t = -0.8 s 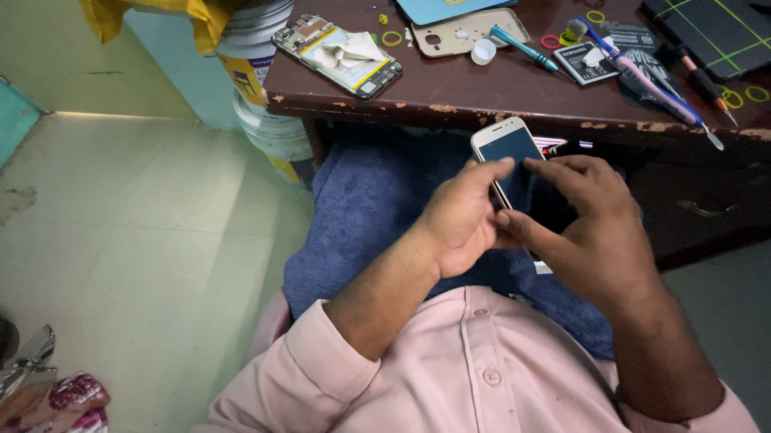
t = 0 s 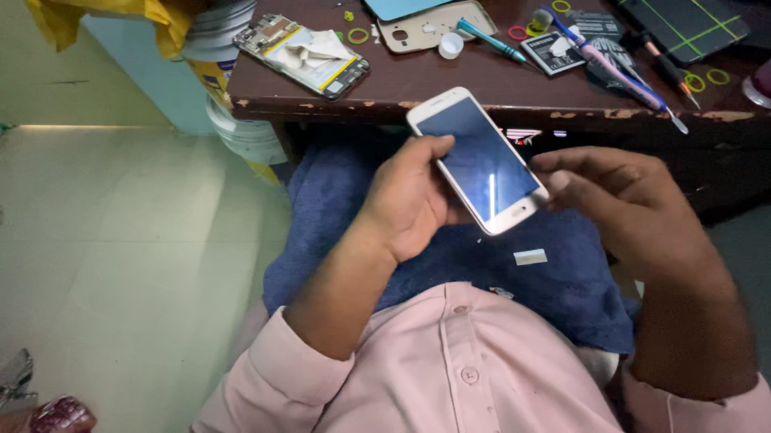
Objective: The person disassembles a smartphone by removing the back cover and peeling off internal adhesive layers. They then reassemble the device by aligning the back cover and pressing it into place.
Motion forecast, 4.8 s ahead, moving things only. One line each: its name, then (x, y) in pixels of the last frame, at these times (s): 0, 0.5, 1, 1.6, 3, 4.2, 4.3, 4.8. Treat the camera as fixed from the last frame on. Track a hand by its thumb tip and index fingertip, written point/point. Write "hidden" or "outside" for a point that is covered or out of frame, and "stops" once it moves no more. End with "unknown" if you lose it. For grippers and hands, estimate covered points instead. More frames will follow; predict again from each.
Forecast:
white and gold smartphone: (476, 161) (460, 150) (472, 146) (478, 143) (480, 162) (368, 226) (363, 238) (360, 261)
left hand: (444, 138)/(481, 138) (468, 156)/(466, 121) (491, 167)/(477, 130) (513, 187)/(512, 163) (438, 101)/(453, 85) (331, 243)/(325, 202) (329, 255)/(318, 216) (329, 281)/(322, 243)
right hand: (556, 184)/(537, 164) (536, 182)/(522, 160) (534, 178)/(523, 152) (542, 172)/(523, 199) (550, 207)/(533, 223) (470, 193)/(434, 146) (456, 195)/(424, 159) (433, 204)/(427, 189)

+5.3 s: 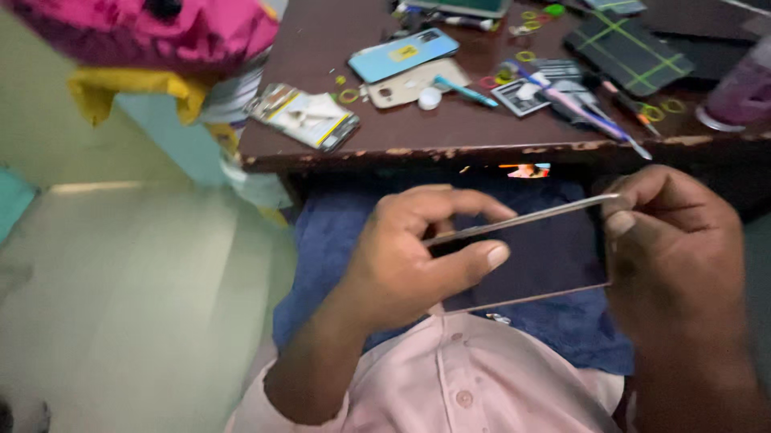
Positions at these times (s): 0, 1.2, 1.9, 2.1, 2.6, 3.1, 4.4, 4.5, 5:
white and gold smartphone: (528, 255) (604, 170) (498, 209) (540, 188) (596, 209) (583, 143) (594, 162) (584, 164) (618, 221)
left hand: (500, 261)/(505, 220) (539, 130)/(529, 94) (447, 158)/(475, 131) (443, 138)/(506, 107) (578, 222)/(591, 210) (583, 157)/(599, 143) (599, 170)/(610, 160) (588, 171)/(601, 155) (618, 226)/(632, 212)
right hand: (610, 213)/(617, 220) (695, 200)/(709, 188) (540, 269)/(533, 221) (602, 222)/(625, 167) (669, 170)/(688, 137) (615, 220)/(603, 202) (599, 229)/(592, 207) (593, 226)/(586, 204) (736, 183)/(666, 167)

